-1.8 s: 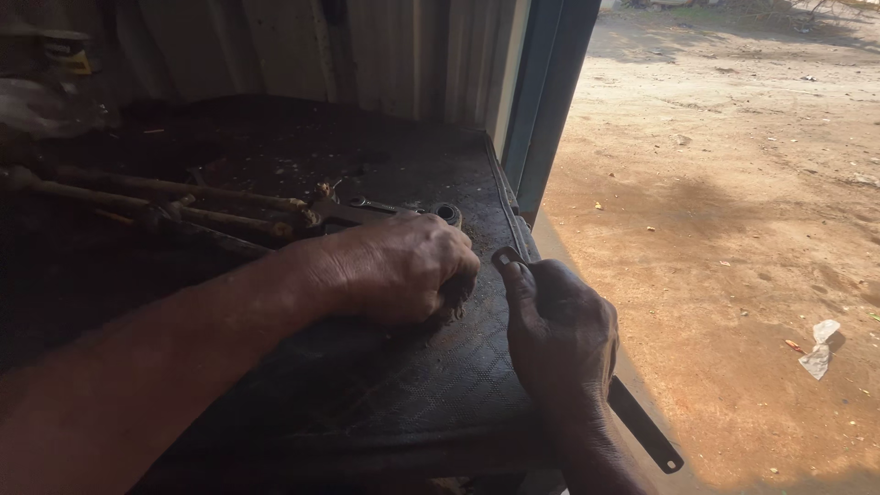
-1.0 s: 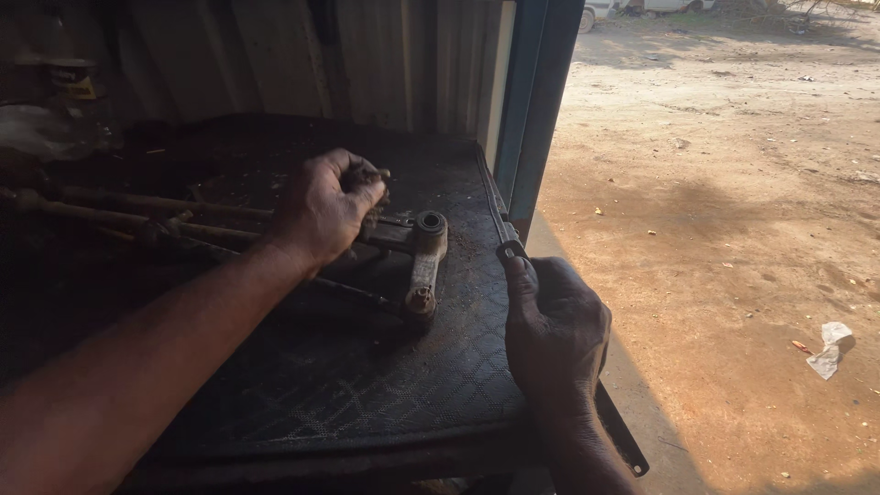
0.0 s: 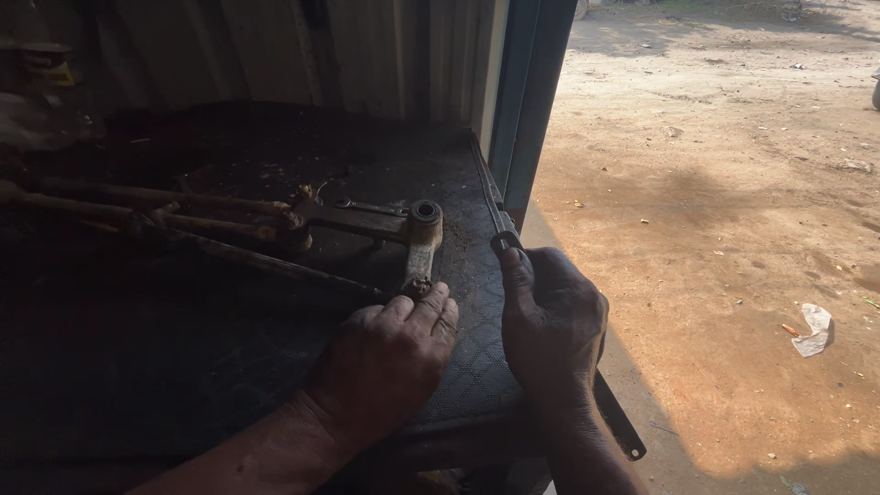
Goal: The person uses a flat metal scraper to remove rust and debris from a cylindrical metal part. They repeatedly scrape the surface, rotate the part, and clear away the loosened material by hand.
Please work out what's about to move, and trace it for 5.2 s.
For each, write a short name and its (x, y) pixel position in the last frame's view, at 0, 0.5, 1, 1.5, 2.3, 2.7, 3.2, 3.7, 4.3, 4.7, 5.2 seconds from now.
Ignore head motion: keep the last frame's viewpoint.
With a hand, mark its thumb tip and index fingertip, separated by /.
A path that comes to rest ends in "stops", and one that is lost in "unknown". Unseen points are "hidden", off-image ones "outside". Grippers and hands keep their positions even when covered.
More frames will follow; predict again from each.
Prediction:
flat metal scraper blade: (604, 395) (600, 389) (601, 389) (600, 386) (602, 386) (599, 385) (601, 358) (591, 325) (589, 330) (591, 340) (583, 323)
dirty crumpled rag: (438, 332) (422, 284) (451, 275) (304, 178) (361, 313) (390, 380) hidden hidden hidden hidden hidden
left hand: (437, 329)/(446, 302) (409, 294)/(415, 265) (445, 267)/(452, 250) (316, 140)/(327, 135) (459, 386)/(477, 333) (410, 314)/(419, 307) (420, 176)/(416, 194) (434, 180)/(423, 209) stops
right hand: (512, 249)/(508, 268) (503, 250)/(500, 272) (504, 247)/(503, 274) (504, 250)/(503, 272) (496, 249)/(502, 279) (501, 251)/(502, 282) (470, 287)/(470, 295) (448, 291)/(456, 295) (456, 297)/(460, 295) (451, 295)/(456, 291) (448, 291)/(452, 292)

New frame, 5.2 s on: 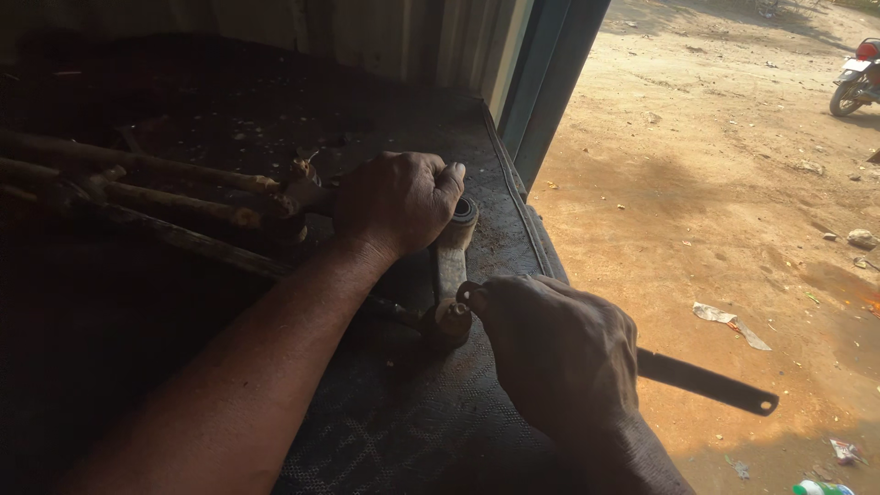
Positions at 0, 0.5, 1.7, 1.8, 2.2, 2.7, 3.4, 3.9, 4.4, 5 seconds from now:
flat metal scraper blade: (649, 364) (665, 366) (641, 290) (667, 312) (648, 289) (641, 282) (637, 267) (614, 248) (634, 264) (633, 266)
left hand: (458, 167)/(440, 194) (463, 168)/(447, 192) (466, 169)/(450, 195) (464, 167)/(451, 178) (462, 170)/(446, 195) stops
right hand: (479, 309)/(482, 309) (499, 313)/(493, 294) (526, 298)/(478, 281) (539, 308)/(498, 287) (530, 304)/(493, 284) (529, 308)/(485, 289) (532, 303)/(492, 293) (516, 295)/(480, 285) (516, 294)/(482, 287) (521, 301)/(484, 292)

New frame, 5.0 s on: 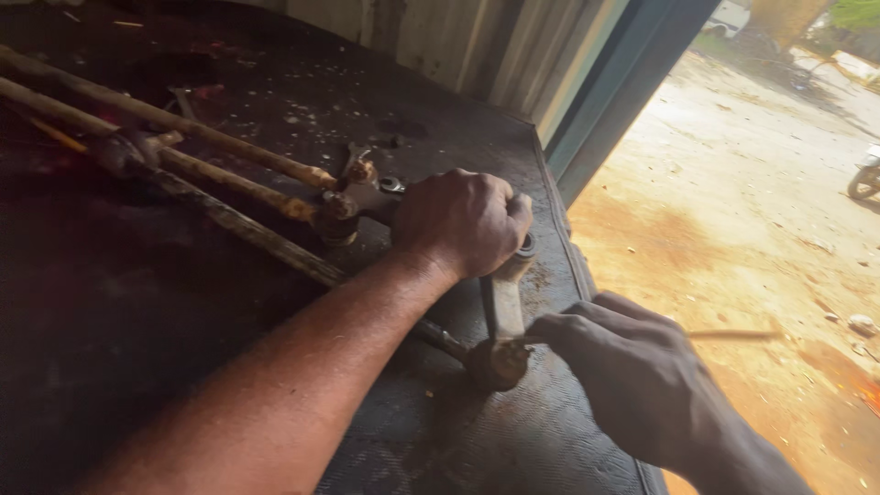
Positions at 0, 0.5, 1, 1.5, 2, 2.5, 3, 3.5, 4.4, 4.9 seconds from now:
flat metal scraper blade: (696, 336) (723, 379) (702, 354) (725, 396) (608, 326) (602, 313) stops
dirty crumpled rag: hidden hidden hidden hidden hidden (518, 343) (485, 337) (520, 334) (523, 282) (499, 350)
left hand: (519, 195)/(498, 215) (520, 191)/(501, 215) (518, 200)/(499, 220) (522, 193)/(502, 213) (511, 178)/(495, 193) (532, 323)/(531, 333) (483, 351)/(506, 356) (516, 316)/(529, 318) (515, 277)/(524, 251) (513, 398)/(488, 348)
right hand: (564, 346)/(529, 330) (582, 347)/(556, 324) (572, 357)/(524, 329) (581, 277)/(580, 263) (522, 204)/(527, 205) (507, 195)/(513, 200) (502, 194)/(512, 198) (504, 192)/(512, 202) stops

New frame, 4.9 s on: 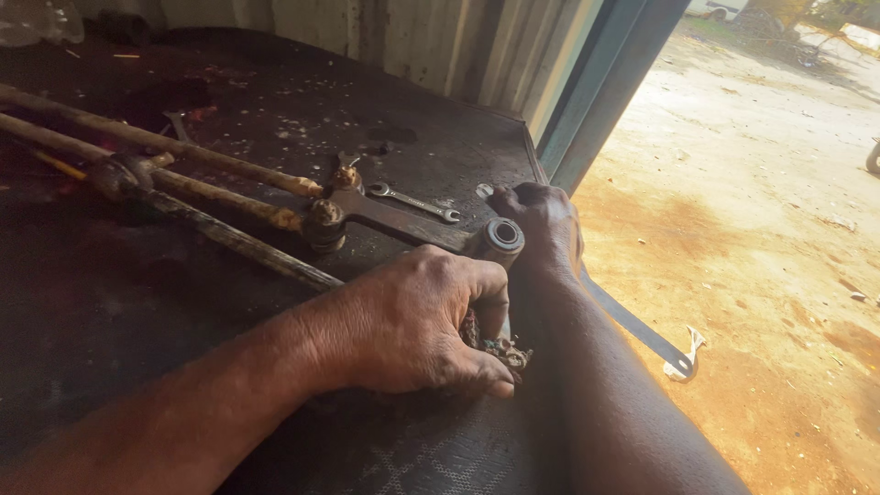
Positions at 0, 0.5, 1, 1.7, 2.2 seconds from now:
dirty crumpled rag: (490, 344) (375, 299) (508, 368) (457, 286) (427, 266)
left hand: (504, 391)/(479, 342) (451, 277)/(430, 269) (520, 386)/(504, 372) (505, 299)/(499, 297) (447, 199)/(458, 207)

